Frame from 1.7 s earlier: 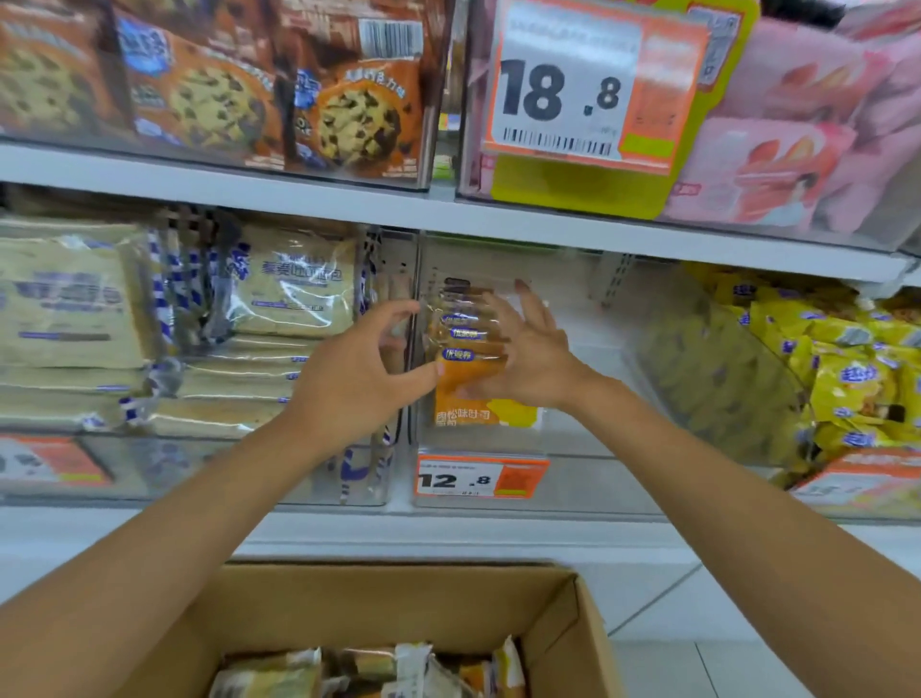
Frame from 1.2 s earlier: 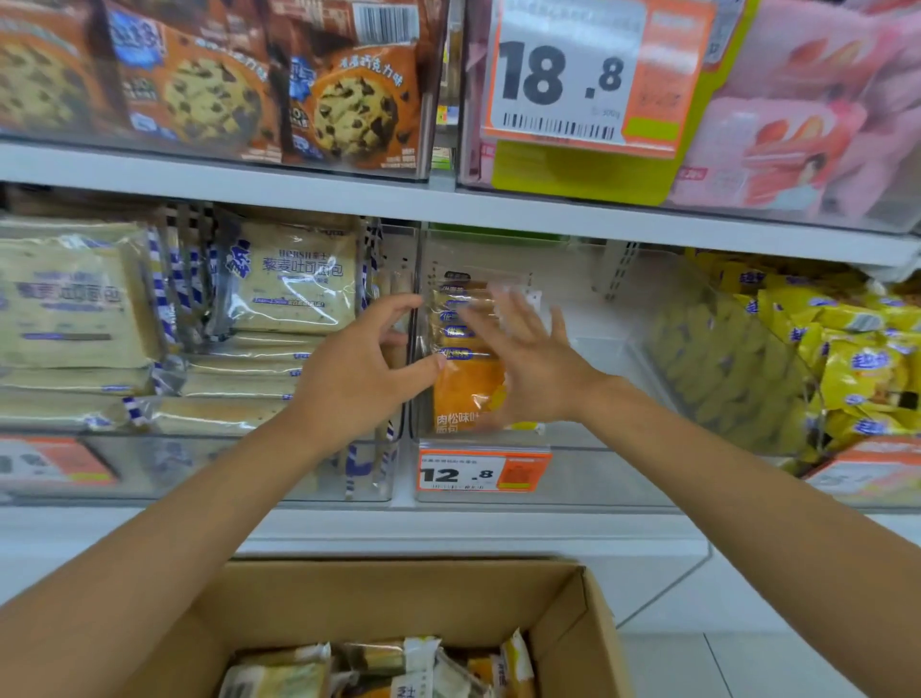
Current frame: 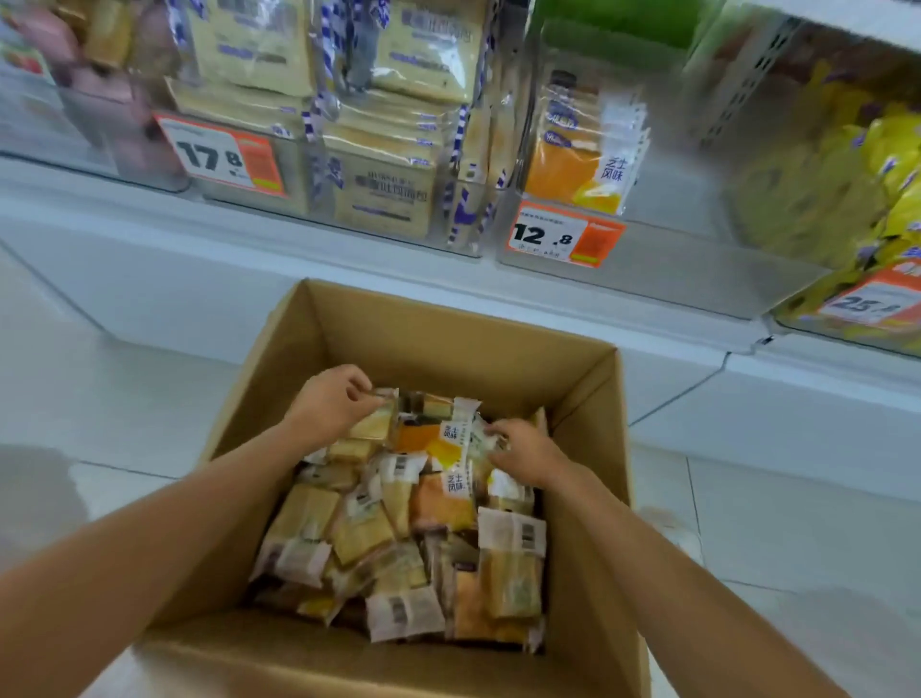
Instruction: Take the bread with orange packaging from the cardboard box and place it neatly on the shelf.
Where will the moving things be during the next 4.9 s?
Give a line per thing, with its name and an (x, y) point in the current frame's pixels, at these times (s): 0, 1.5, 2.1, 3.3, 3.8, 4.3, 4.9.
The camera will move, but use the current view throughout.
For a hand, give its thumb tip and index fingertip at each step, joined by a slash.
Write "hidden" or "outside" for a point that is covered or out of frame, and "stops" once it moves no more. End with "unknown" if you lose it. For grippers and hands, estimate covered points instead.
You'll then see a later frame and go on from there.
orange bread packets: (432, 439) (432, 472) (365, 426) (492, 344) (639, 150) (581, 181) (585, 184)
left hand: (385, 400)/(372, 394) (430, 426)/(431, 419) (347, 418)/(353, 410) (461, 336)/(463, 332) (593, 146)/(568, 112) (554, 152)/(557, 101) (438, 341)/(430, 330)
right hand: (489, 455)/(483, 432) (437, 430)/(442, 378) (452, 478)/(476, 458) (508, 327)/(531, 314) (648, 162)/(674, 136) (595, 197)/(631, 152) (496, 406)/(490, 392)

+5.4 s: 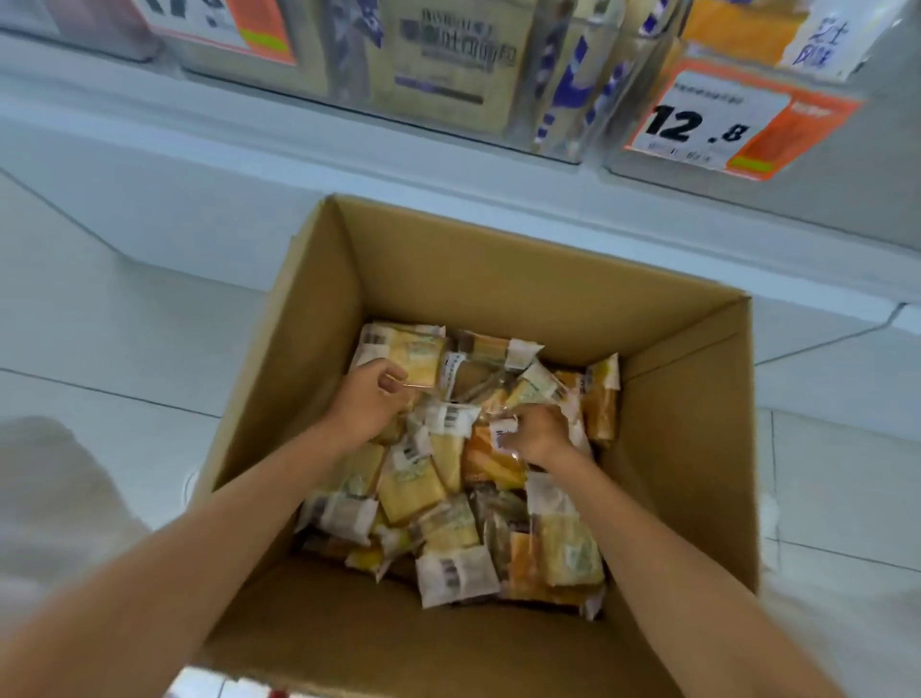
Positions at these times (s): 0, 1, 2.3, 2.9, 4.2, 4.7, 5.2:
orange bread packets: (494, 453) (397, 379) (596, 385) (765, 331) (794, 42) (776, 51) (773, 51)
left hand: (411, 393)/(406, 385) (377, 357)/(373, 344) (610, 287)/(584, 281) (806, 194)/(711, 170) (763, 34)/outside (746, 25)/outside (724, 60)/(707, 40)
right hand: (497, 436)/(506, 422) (445, 430)/(472, 417) (592, 332)/(602, 210) (715, 273)/(832, 36) (816, 26)/(781, 34) (789, 10)/(770, 47) (835, 111)/(837, 74)

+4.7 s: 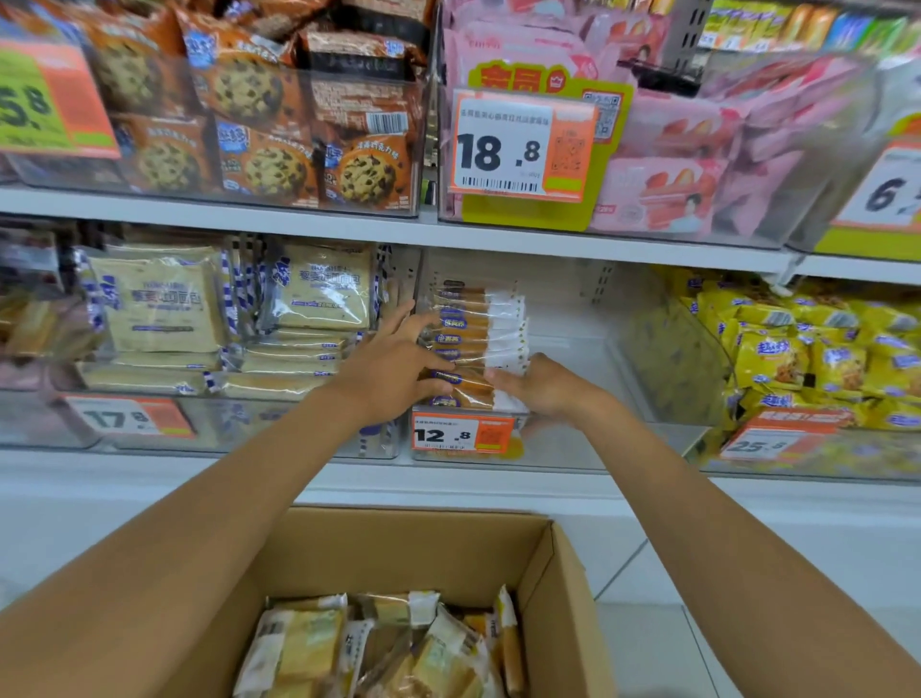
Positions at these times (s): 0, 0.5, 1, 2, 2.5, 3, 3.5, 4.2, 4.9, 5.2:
orange bread packets: hidden outside (417, 678) (337, 664) (347, 654) (285, 685) (281, 670) outside (561, 413) (614, 324)
left hand: (452, 387)/(456, 364) (426, 418)/(414, 411) (325, 664)/(316, 665) (334, 680)/(324, 665) (324, 659)/(325, 661) outside/(270, 670) (285, 673)/(284, 642) (321, 571)/(351, 573) (506, 345)/(489, 365) (518, 337)/(498, 306)
right hand: (479, 371)/(491, 378) (497, 429)/(493, 410) (429, 684)/(441, 661) (383, 638)/(387, 619) (391, 647)/(385, 624) (389, 690)/(400, 652) (381, 593)/(384, 584) (315, 612)/(330, 575) (549, 411)/(550, 385) (605, 339)/(616, 322)

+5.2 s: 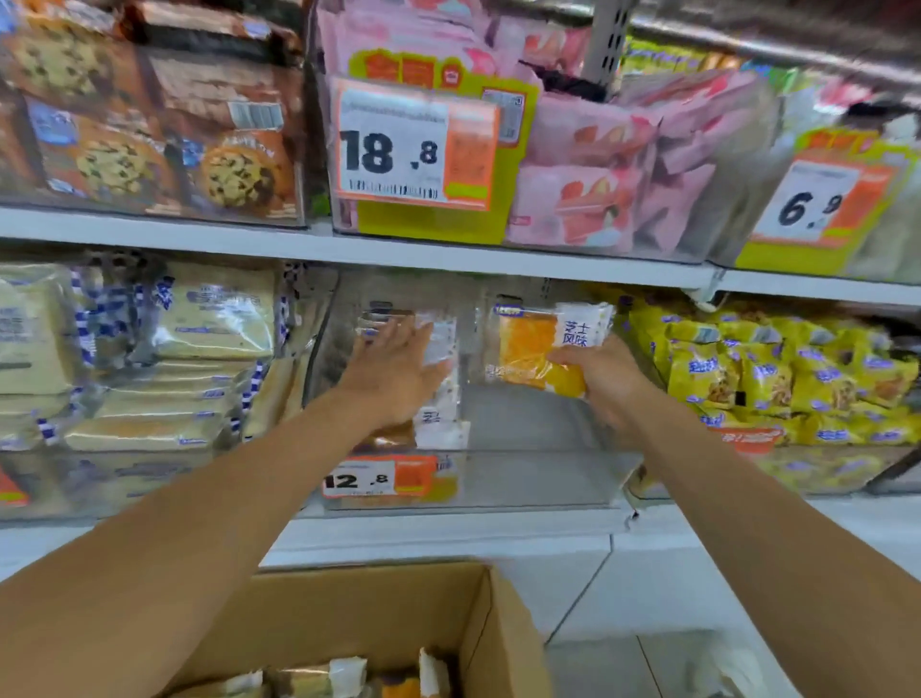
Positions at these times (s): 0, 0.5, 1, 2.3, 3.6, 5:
orange bread packets: (544, 345) (498, 347) (502, 349) (481, 343) stops
orange bread packets: outside outside outside outside outside (291, 685)
left hand: (446, 361)/(425, 327) (449, 370)/(425, 335) (444, 371)/(425, 334) (227, 625)/(217, 607) outside (260, 688)/(275, 644)
right hand: (537, 361)/(551, 342) (484, 364)/(511, 345) (506, 355)/(563, 315) (296, 657)/(316, 603) outside (284, 681)/(357, 555)

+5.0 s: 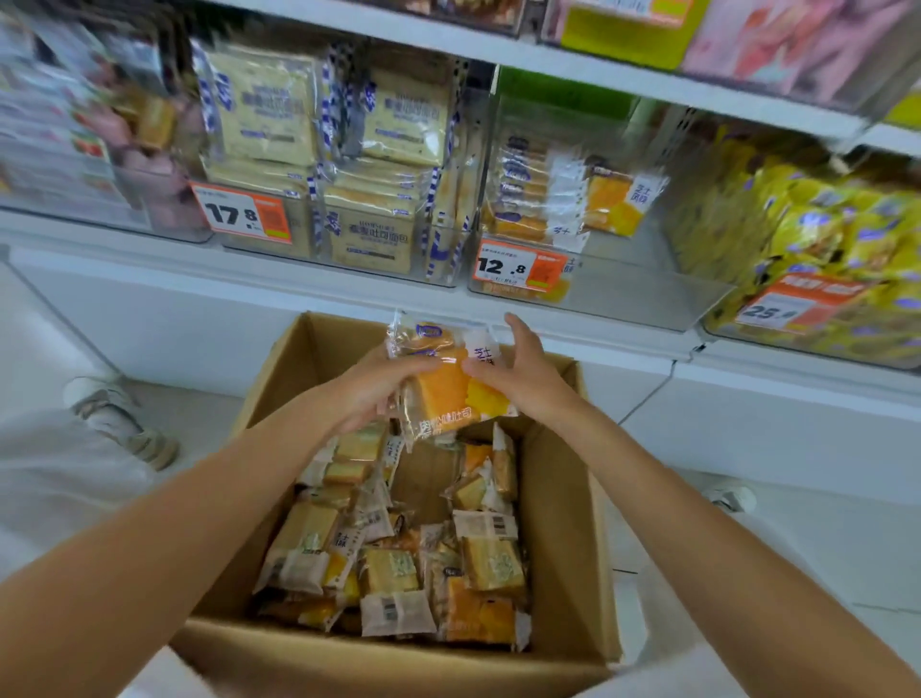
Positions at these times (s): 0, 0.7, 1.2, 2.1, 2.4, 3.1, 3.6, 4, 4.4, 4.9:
orange bread packets: (449, 384) (667, 200) (608, 221) (604, 220) (620, 218) stops
orange bread packets: (489, 551) hidden hidden hidden hidden (483, 548) (426, 485) (399, 466) (366, 449) (393, 385)
left hand: (446, 365)/(446, 354) (575, 203)/(567, 168) (568, 212)/(563, 183) (570, 210)/(563, 182) (569, 205)/(562, 178) (379, 463)/(376, 461) (417, 495)/(421, 461) (396, 472)/(389, 468) (362, 455)/(354, 456) (392, 363)/(412, 398)
right hand: (460, 365)/(497, 319) (655, 219)/(706, 171) (601, 234)/(641, 165) (592, 239)/(616, 160) (602, 206)/(625, 166) (454, 519)/(476, 496) (438, 477)/(424, 470) (470, 446)/(478, 434) (477, 446)/(480, 441) (432, 386)/(425, 378)

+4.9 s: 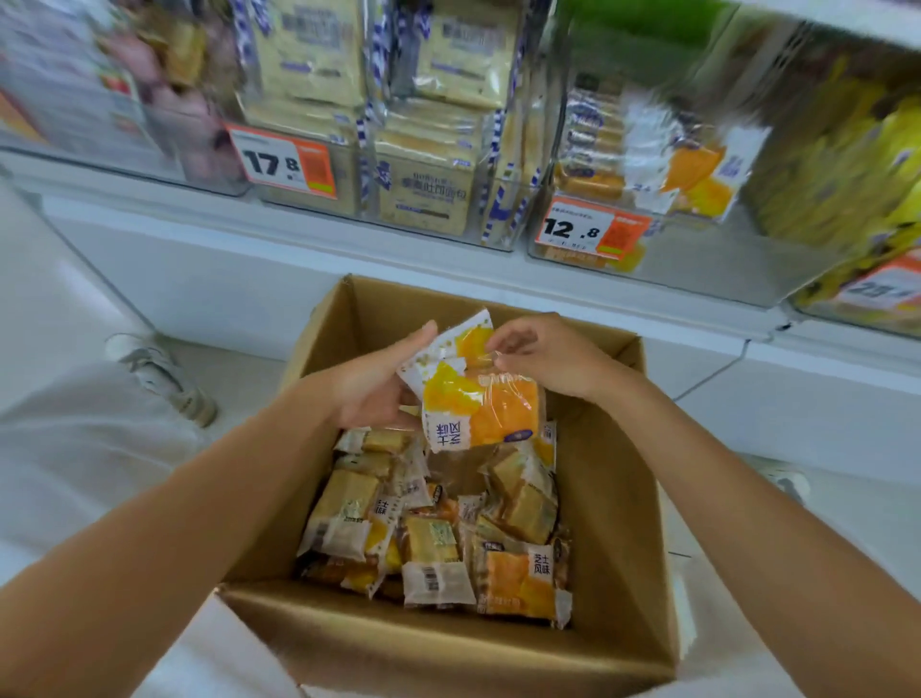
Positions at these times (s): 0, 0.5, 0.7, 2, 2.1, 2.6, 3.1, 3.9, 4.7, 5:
orange bread packets: (449, 360) (465, 343) (482, 323) (752, 158) (719, 181) (688, 195) (705, 194) stops
orange bread packet: (523, 436) (523, 436) (523, 436) (523, 436) (523, 436) (523, 436) (523, 436) (523, 436) (445, 420) (472, 456)
left hand: (450, 336)/(466, 372) (454, 313)/(455, 319) (447, 295)/(474, 313) (668, 181)/(662, 128) (655, 186)/(649, 147) (659, 186)/(657, 145) (647, 176)/(644, 144) (402, 459)/(404, 450) (441, 413)/(437, 411) (457, 440)/(441, 387)
right hand: (490, 362)/(483, 353) (486, 374)/(511, 308) (497, 334)/(514, 335) (777, 161)/(803, 107) (733, 197)/(749, 143) (679, 219)/(714, 128) (697, 187)/(729, 125) (486, 494)/(500, 459) (469, 424)/(476, 410) (467, 430)/(454, 411)

